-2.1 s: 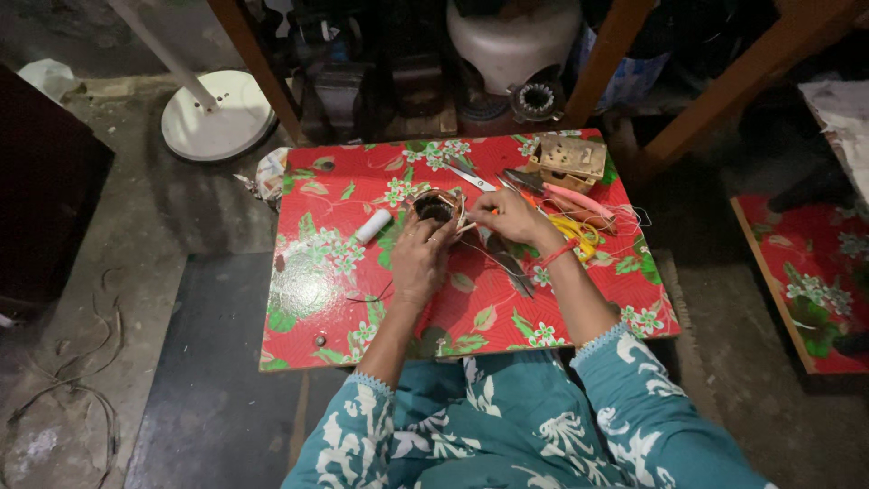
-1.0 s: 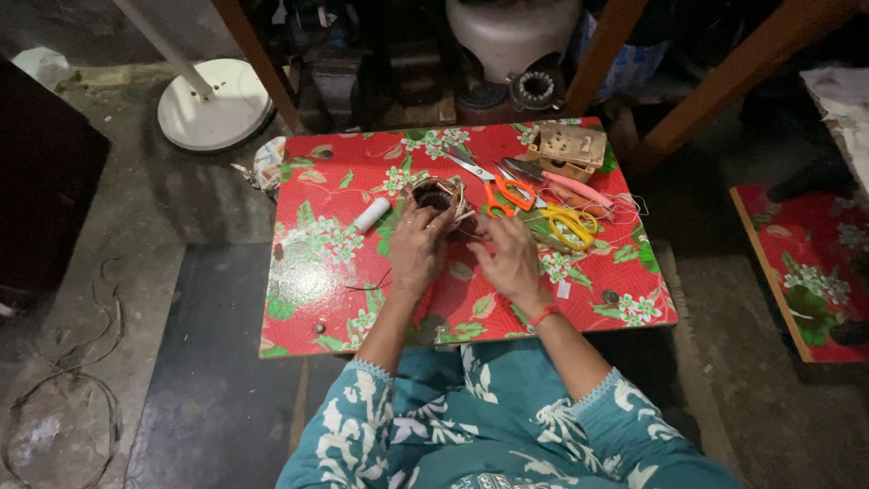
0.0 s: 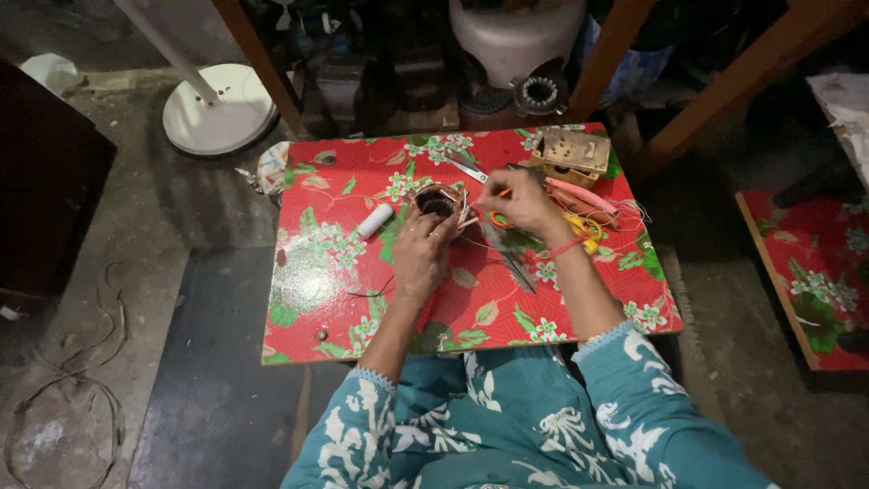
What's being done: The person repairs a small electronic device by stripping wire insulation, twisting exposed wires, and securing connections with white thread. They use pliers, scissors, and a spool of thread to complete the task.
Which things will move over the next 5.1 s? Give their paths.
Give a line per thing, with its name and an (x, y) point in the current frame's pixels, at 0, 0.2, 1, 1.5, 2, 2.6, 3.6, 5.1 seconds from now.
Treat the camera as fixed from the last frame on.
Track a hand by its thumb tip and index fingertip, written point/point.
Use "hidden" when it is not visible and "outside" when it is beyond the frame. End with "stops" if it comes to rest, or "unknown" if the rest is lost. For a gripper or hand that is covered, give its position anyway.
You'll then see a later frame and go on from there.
length of white thread: (478, 204) (494, 198) (472, 230) (471, 233) (467, 222) (467, 220) (475, 214) (481, 219)
left hand: (451, 232)/(455, 214) (452, 233)/(457, 215) (448, 234)/(456, 214) (452, 232)/(456, 214) (452, 233)/(457, 213) (455, 212)/(453, 198) (468, 200)/(470, 196) (473, 208)/(471, 206)
right hand: (481, 203)/(488, 203) (503, 199)/(514, 193) (470, 248)/(475, 235) (472, 236)/(479, 234) (469, 221)/(473, 217) (471, 219)/(473, 216) (477, 220)/(488, 209) (486, 228)/(491, 213)

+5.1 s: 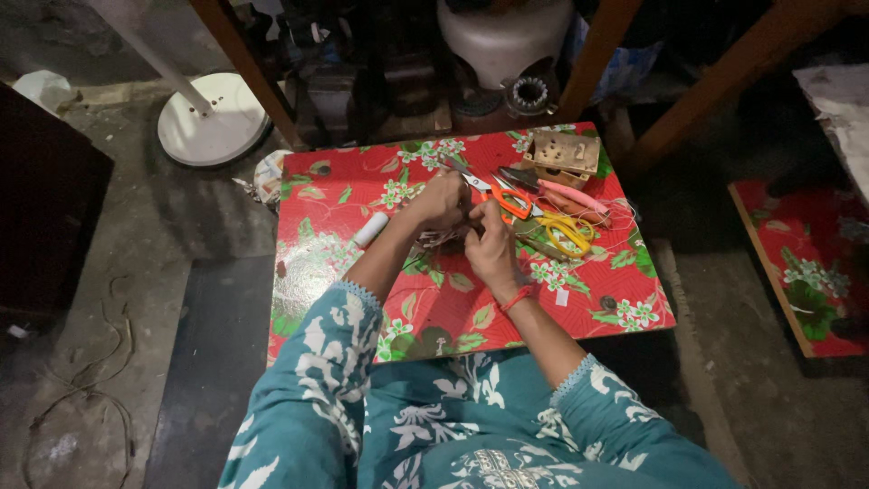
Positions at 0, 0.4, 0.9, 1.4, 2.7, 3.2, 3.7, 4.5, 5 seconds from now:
left hand: (462, 210)/(460, 208) (450, 208)/(447, 201) (457, 222)/(454, 205) (452, 226)/(450, 212) (458, 226)/(447, 210) (450, 215)/(445, 204) (456, 209)/(451, 207) (454, 215)/(454, 215) (458, 224)/(457, 221)
right hand: (473, 228)/(477, 213) (461, 225)/(476, 218) (467, 224)/(476, 215) (462, 224)/(476, 215) (465, 226)/(474, 214) (463, 223)/(469, 217) (472, 226)/(464, 208) stops

